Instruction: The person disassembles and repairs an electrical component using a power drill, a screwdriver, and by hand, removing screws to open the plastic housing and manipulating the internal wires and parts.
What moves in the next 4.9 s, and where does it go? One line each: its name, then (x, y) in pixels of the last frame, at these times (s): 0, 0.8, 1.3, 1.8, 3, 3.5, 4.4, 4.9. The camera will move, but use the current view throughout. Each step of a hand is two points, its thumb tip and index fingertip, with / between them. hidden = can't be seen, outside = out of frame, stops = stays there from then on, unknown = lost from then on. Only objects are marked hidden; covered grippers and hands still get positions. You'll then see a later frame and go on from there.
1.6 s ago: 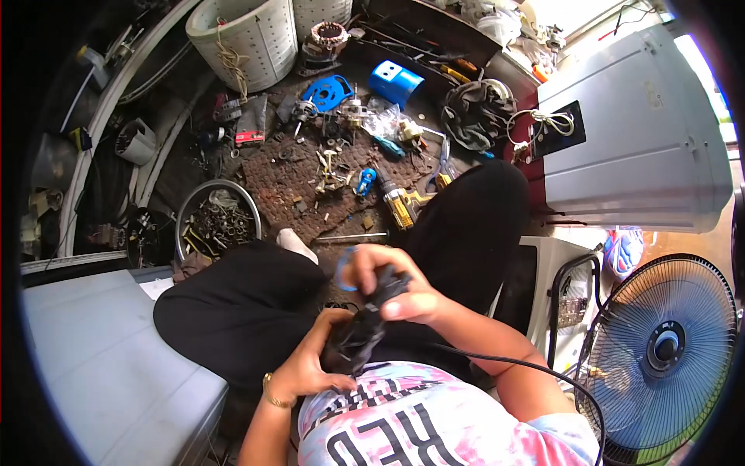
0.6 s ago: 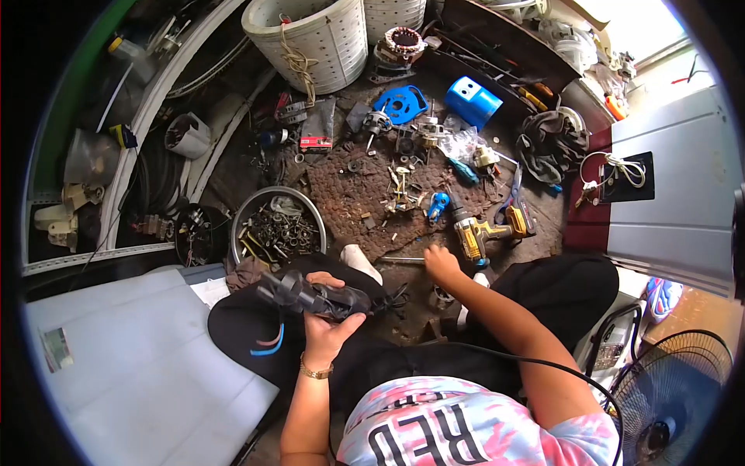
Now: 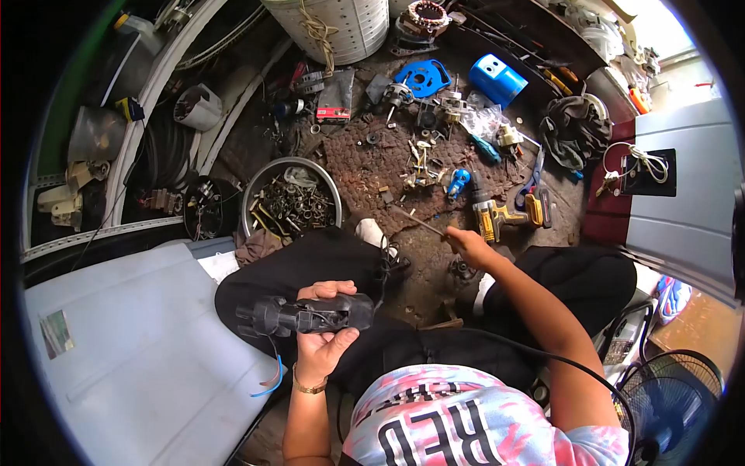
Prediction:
black plastic fan neck housing with wires: (307, 316) (323, 331) (321, 328) (327, 328) (335, 343) (354, 330) (409, 360) (419, 364)
long screwdriver: (442, 234) (467, 328) (463, 329) (470, 340) (528, 335) (460, 247) (472, 256) (472, 256)
left hand: (363, 332)/(330, 294) (391, 344)/(355, 306) (384, 327)/(352, 302) (390, 328)/(356, 298) (397, 353)/(353, 316) (410, 368)/(387, 317) (368, 364)/(415, 340) (379, 363)/(415, 345)
right hand: (449, 249)/(446, 239) (509, 331)/(500, 324) (489, 339)/(492, 326) (498, 360)/(486, 326) (569, 347)/(561, 329) (474, 253)/(474, 250) (373, 336)/(392, 324) (396, 351)/(420, 331)

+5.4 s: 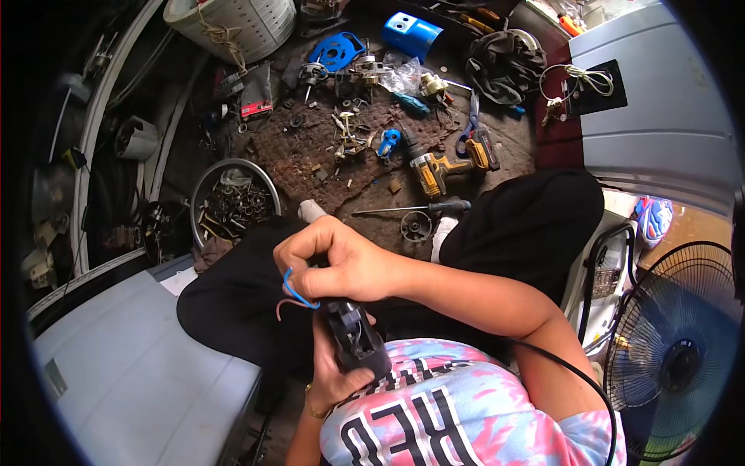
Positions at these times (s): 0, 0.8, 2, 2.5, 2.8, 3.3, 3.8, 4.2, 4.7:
black plastic fan neck housing with wires: (346, 323) (357, 337) (375, 328) (381, 277) (385, 237) (404, 231) (405, 222) (404, 276) (405, 315)
left hand: (368, 369)/(340, 302) (338, 372)/(327, 331) (317, 324)/(338, 307) (320, 267)/(337, 268) (325, 250)/(356, 249) (394, 298)/(361, 271) (402, 307)/(360, 266) (405, 329)/(360, 292) (402, 346)/(379, 318)
right hand: (291, 291)/(326, 285) (305, 290)/(341, 292) (427, 326)/(422, 295) (442, 203)/(426, 199) (398, 231)/(398, 196) (433, 194)/(424, 178) (432, 184)/(422, 169) (445, 288)/(434, 218) (436, 280)/(443, 253)

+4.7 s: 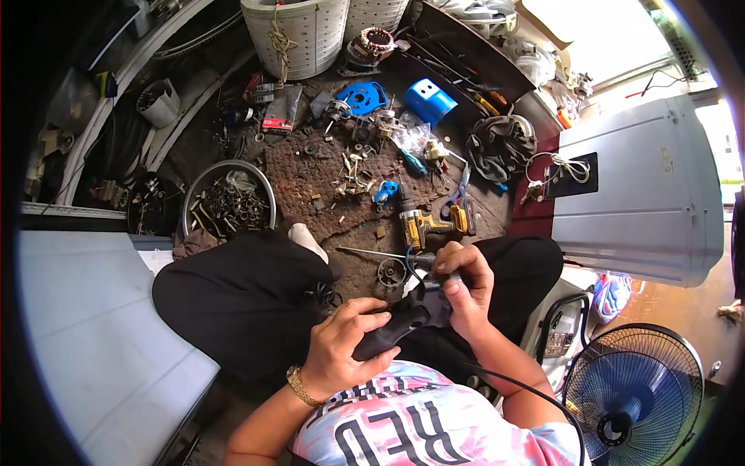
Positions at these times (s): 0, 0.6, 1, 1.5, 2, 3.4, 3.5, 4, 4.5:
black plastic fan neck housing with wires: (407, 317) (394, 351) (402, 357) (382, 341) (371, 296) (363, 337) (364, 335) (370, 341) (369, 342)
left hand: (395, 348)/(386, 316) (386, 382)/(390, 338) (392, 383)/(400, 337) (371, 373)/(371, 318) (372, 333)/(352, 282) (373, 363)/(350, 334) (374, 360)/(349, 334) (374, 368)/(351, 337) (372, 371)/(350, 335)
right hand: (442, 287)/(444, 273) (412, 338)/(421, 316) (409, 336)/(420, 316) (378, 315)/(389, 304) (374, 229)/(370, 254) (322, 283)/(338, 301) (317, 290)/(335, 305) (337, 280)/(345, 300) (343, 277)/(348, 298)

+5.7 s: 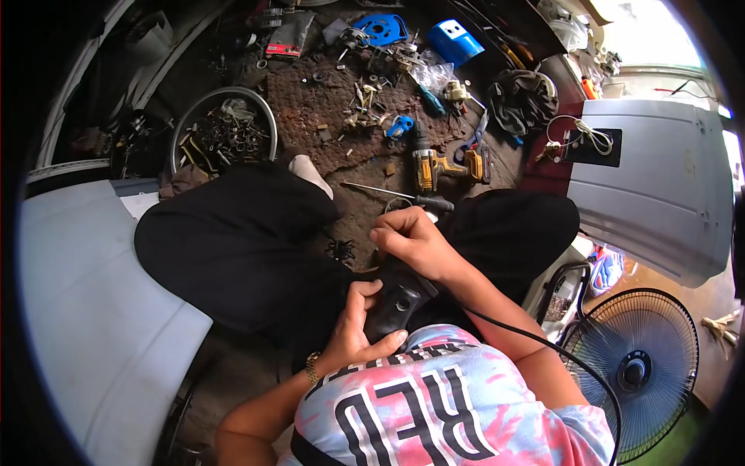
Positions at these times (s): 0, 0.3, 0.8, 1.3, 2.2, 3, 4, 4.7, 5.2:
black plastic fan neck housing with wires: (399, 299) (398, 301) (396, 304) (381, 302) (367, 236) (366, 252) (375, 283) (381, 262) (375, 254)
yellow and black cordless drill: (443, 167) (443, 167) (443, 167) (443, 167) (443, 167) (443, 167) (443, 167) (445, 160) (465, 157)
small silver bolt: hidden hidden hidden hidden hidden hidden (389, 285) (389, 271) (385, 261)
left hand: (403, 337)/(378, 283) (400, 336)/(376, 288) (396, 338)/(374, 280) (351, 240)/(388, 233) (340, 190)/(366, 193) (344, 199)/(367, 198) (358, 224)/(384, 218) (357, 211)/(382, 206) (346, 202)/(372, 198)
right hand: (372, 233)/(393, 251) (373, 234)/(394, 254) (378, 236)/(392, 257) (362, 243)/(373, 250) (382, 108)/(374, 105) (430, 146)/(436, 153) (400, 294)/(415, 289) (446, 163)/(440, 135) (468, 169)/(461, 144)

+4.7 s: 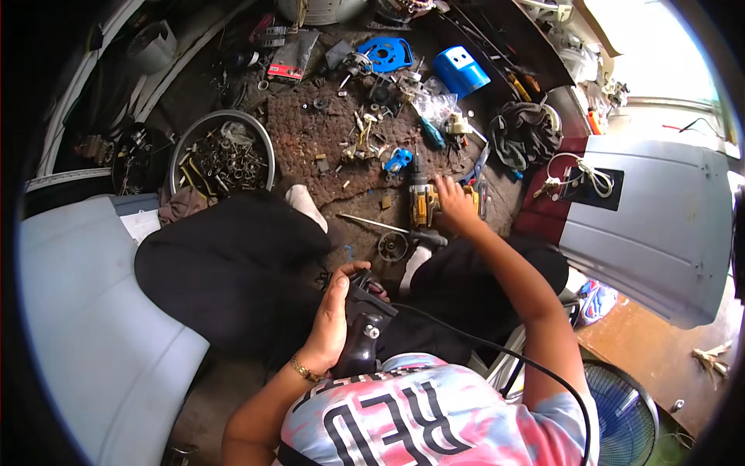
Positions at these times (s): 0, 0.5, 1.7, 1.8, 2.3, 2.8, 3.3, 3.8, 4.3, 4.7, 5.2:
black plastic fan neck housing with wires: (364, 323) (359, 315) (365, 338) (362, 341) (365, 345) (357, 319) (271, 279) (264, 247) (271, 214) (283, 205) (304, 229)
yellow and black cordless drill: (440, 202) (460, 203) (508, 401) (503, 403) (485, 425) (523, 377) (401, 225) (375, 210) (381, 209) stops
small silver bolt: (371, 331) (368, 322) (378, 342) (374, 345) (375, 351) (363, 320) (312, 283) (264, 242) (266, 206) (280, 198) hidden
left hand: (344, 275)/(370, 267) (334, 265)/(360, 259) (341, 291)/(365, 280) (338, 294)/(364, 280) (345, 300)/(370, 287) (346, 307)/(353, 285) (253, 285)/(265, 260) (257, 259)/(275, 236) (239, 213)/(285, 211) (249, 205)/(294, 197) (267, 229)/(312, 219)
right hand: (442, 204)/(437, 175) (462, 214)/(457, 187) (511, 435)/(523, 392) (511, 429)/(521, 392) (501, 438)/(502, 399) (521, 400)/(538, 342) (402, 237)/(391, 217) (371, 219)/(361, 205) (344, 157)/(347, 157) (320, 160)/(322, 151) (312, 229)/(318, 214)

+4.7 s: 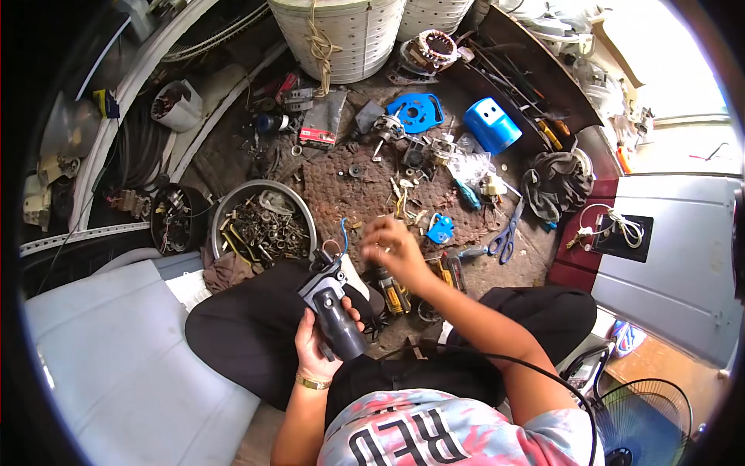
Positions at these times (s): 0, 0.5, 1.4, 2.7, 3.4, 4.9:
black plastic fan neck housing with wires: (332, 308) (352, 333) (364, 351) (314, 297) (336, 304) (412, 284)
yellow and black cordless drill: (413, 285) (413, 285) (413, 285) (475, 310) (459, 379) (528, 247)
left hand: (300, 309)/(341, 299) (320, 331)/(359, 316) (344, 365)/(361, 326) (349, 308)/(321, 284) (366, 317)/(338, 293) (406, 318)/(392, 283)
right hand: (362, 256)/(363, 247) (361, 339)/(365, 325) (371, 355)/(380, 295) (457, 342)/(472, 304) (441, 406)/(458, 387) (516, 259)/(533, 258)

